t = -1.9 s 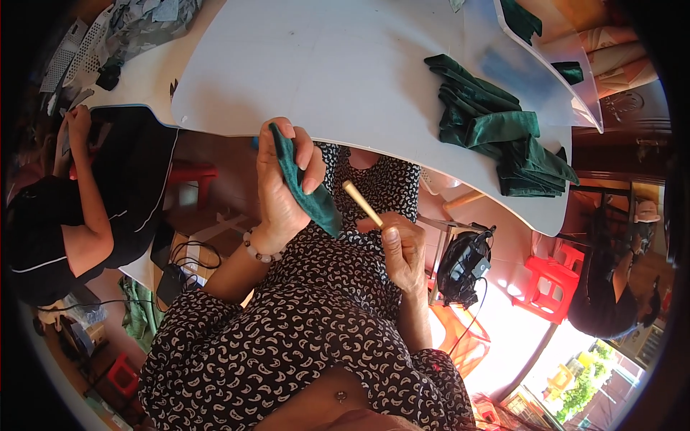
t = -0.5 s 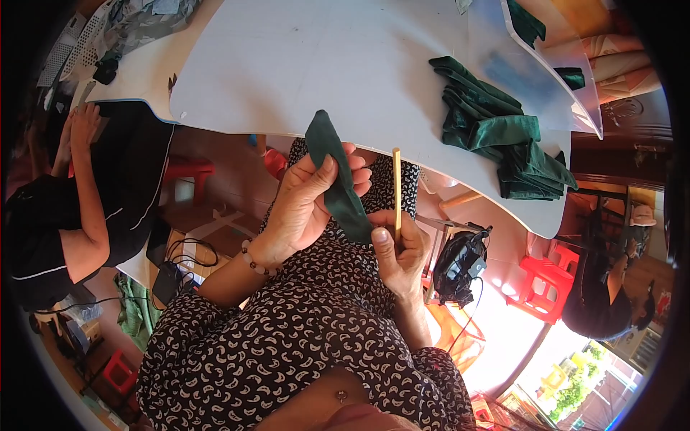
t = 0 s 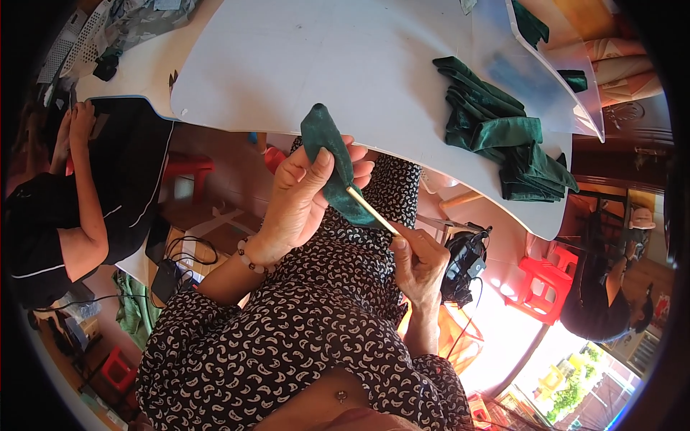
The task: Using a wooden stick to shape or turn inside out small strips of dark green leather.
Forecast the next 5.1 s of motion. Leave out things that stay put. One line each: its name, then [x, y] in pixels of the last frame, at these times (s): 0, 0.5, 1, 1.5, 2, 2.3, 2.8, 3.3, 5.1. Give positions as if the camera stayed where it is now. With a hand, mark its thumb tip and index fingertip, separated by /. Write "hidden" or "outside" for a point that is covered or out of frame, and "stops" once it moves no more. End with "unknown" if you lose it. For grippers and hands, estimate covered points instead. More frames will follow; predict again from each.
wooden stick: [375, 213] [377, 210] [386, 227] hidden hidden hidden hidden hidden hidden
dark green strip: [333, 167] [336, 164] [363, 200] [359, 206] [356, 226] [359, 235] [357, 217] [353, 228] [339, 225]
left hand: [322, 152]/[346, 138] [332, 157]/[354, 145] [363, 206]/[370, 172] [350, 192]/[357, 159] [362, 204]/[368, 183] [374, 215]/[369, 203] [370, 235]/[375, 186] [367, 229]/[364, 211] [359, 238]/[360, 214]
right hand: [398, 235]/[395, 224] [398, 237]/[396, 229] [387, 230]/[390, 232] [385, 228]/[384, 230] [380, 235]/[373, 236] [384, 231]/[371, 239] [387, 234]/[378, 239] [382, 233]/[370, 241] [376, 231]/[369, 226]

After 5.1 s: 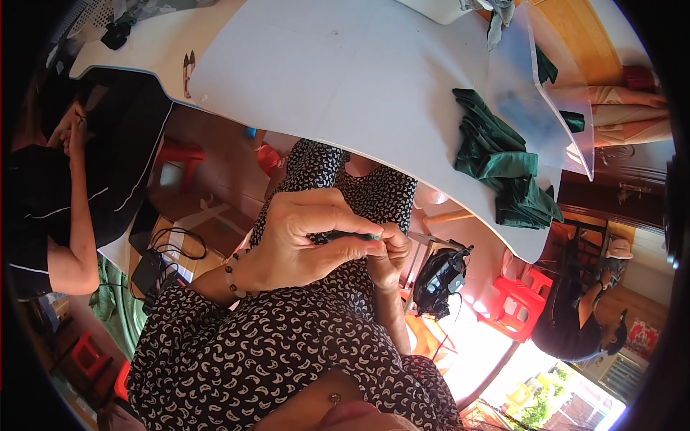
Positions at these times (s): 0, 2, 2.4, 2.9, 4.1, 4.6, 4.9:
wooden stick: hidden hidden [379, 242] hidden [371, 234] [411, 235] [435, 234]
dark green strip: [354, 236] [348, 233] [352, 232] [352, 242] [349, 225] [345, 226] [362, 211]
left hand: [371, 249]/[375, 227] [359, 228]/[358, 216] [355, 222]/[355, 209] [359, 234]/[360, 220] [353, 211]/[362, 193] [348, 207]/[352, 192] [356, 208]/[364, 180]
right hand: [376, 243]/[368, 237] [375, 246]/[364, 254] [373, 243]/[380, 241] [376, 249]/[370, 248] [370, 238]/[366, 234] stops

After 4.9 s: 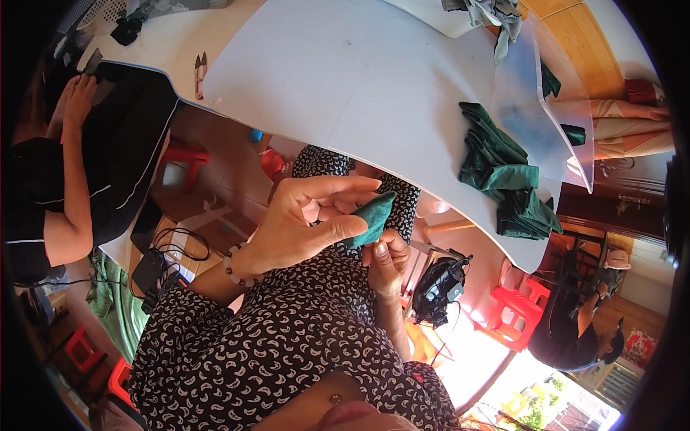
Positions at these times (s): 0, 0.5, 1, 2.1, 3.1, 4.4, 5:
wooden stick: [437, 244] [474, 244] [450, 183] [457, 191] [438, 184] [466, 209] [493, 228]
dark green strip: [371, 219] [348, 197] [361, 225] [353, 226] [340, 218] [385, 225] [427, 234]
left hand: [365, 216]/[373, 189] [344, 201]/[350, 166] [354, 226]/[361, 187] [353, 232]/[360, 200] [347, 220]/[351, 203] [386, 232]/[390, 211] [428, 245]/[433, 222]
right hand: [379, 243]/[371, 243] [431, 255]/[425, 250] [375, 222]/[380, 209] [382, 217]/[375, 213] [365, 217]/[368, 189] [396, 239]/[408, 209] [453, 232]/[456, 229]

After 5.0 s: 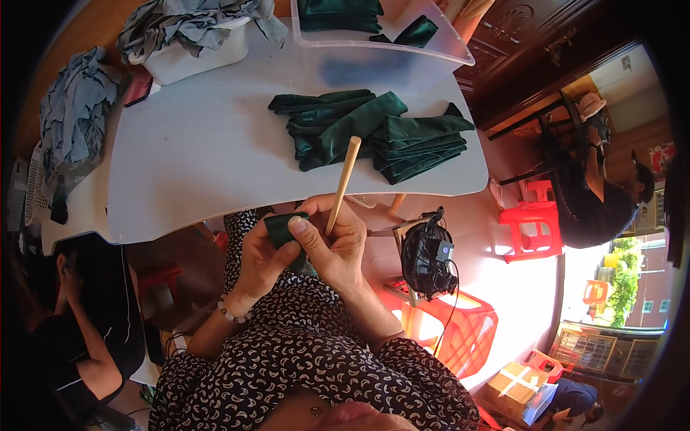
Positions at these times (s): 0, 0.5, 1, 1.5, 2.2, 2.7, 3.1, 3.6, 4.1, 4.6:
wooden stick: [342, 187] [521, 115] [497, 104] [486, 132] [370, 119] [346, 125] [352, 142] [365, 158] [372, 210] [346, 208]
dark green strip: [288, 235] [401, 137] [419, 125] stops
dark green strip: [360, 122] [360, 122] [360, 122] [338, 99] [323, 156] [306, 164] [300, 182] [272, 209] [265, 219] [276, 238]
left hand: [295, 243]/[295, 220] [346, 153]/[346, 145] [340, 134]/[336, 118] [307, 113]/[304, 105] [280, 156]/[317, 153] [257, 198]/[293, 177] [264, 238]/[263, 188] [217, 234]/[220, 225] [236, 237]/[217, 202] [258, 242]/[254, 228]
right hand: [294, 221]/[301, 216] [474, 121]/[479, 119] [475, 120]/[480, 123] [453, 141]/[450, 144] [337, 154]/[322, 159] [313, 170]/[303, 169] [328, 170]/[314, 159] [315, 182]/[315, 173] [285, 221]/[289, 210] [276, 241]/[277, 222]

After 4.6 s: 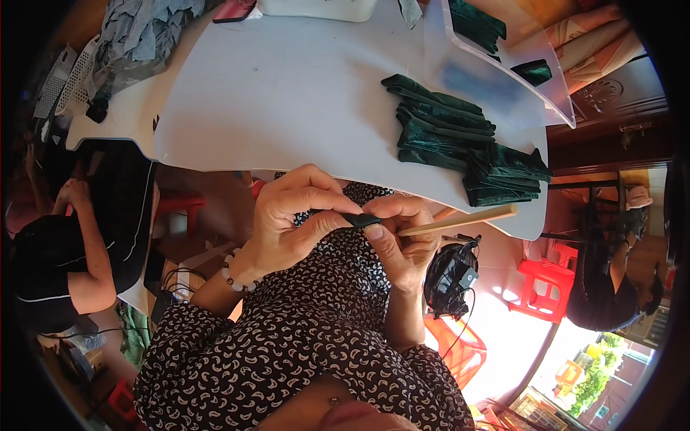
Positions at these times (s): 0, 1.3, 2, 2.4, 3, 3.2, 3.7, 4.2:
wooden stick: [455, 222] [397, 185] [413, 196] [393, 208] [368, 217] [367, 219] [375, 223] [363, 234]
dark green strip: [359, 220] [331, 217] [332, 197] [315, 190] [318, 190] [319, 190] [342, 194] [322, 220]
left hand: [351, 222]/[356, 207] [333, 189]/[355, 201] [322, 192]/[342, 184] [282, 160]/[313, 157] [302, 169]/[320, 154] [304, 168]/[324, 156] [343, 203]/[356, 188] [308, 194]/[324, 177]
right hand: [369, 227]/[379, 209] [339, 223]/[352, 210] [346, 221]/[359, 215] [341, 233]/[349, 225] [384, 236]/[379, 226] [388, 242]/[387, 230] [378, 235]/[382, 235] [364, 239]/[367, 241]

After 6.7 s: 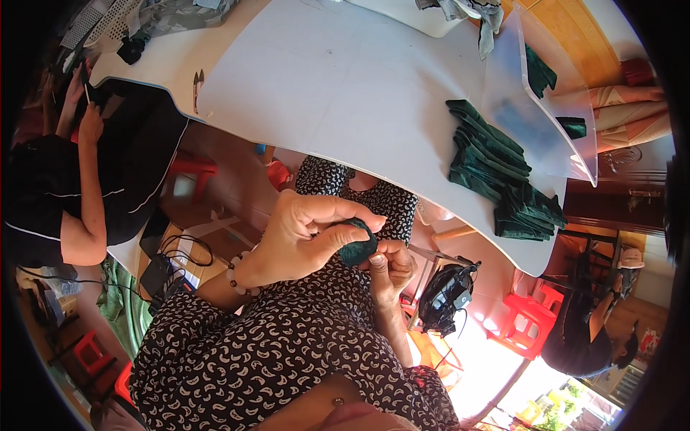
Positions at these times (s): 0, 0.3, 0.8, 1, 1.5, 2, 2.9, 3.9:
dark green strip: [357, 244] [354, 244] [354, 235] [353, 239] [365, 249] [369, 257] [366, 253] [361, 237]
left hand: [365, 231]/[375, 221] [364, 227]/[373, 219] [373, 252]/[378, 213] [362, 258]/[363, 226] [393, 263]/[395, 236] [387, 265]/[403, 243] [384, 265]/[393, 243] [376, 230]/[375, 212]
right hand: [373, 250]/[376, 248] [379, 246]/[364, 258] [378, 252]/[376, 254] [381, 251]/[371, 252] [382, 250]/[364, 243] [375, 252]/[366, 245] [372, 249]/[365, 246] [376, 239]/[359, 252]

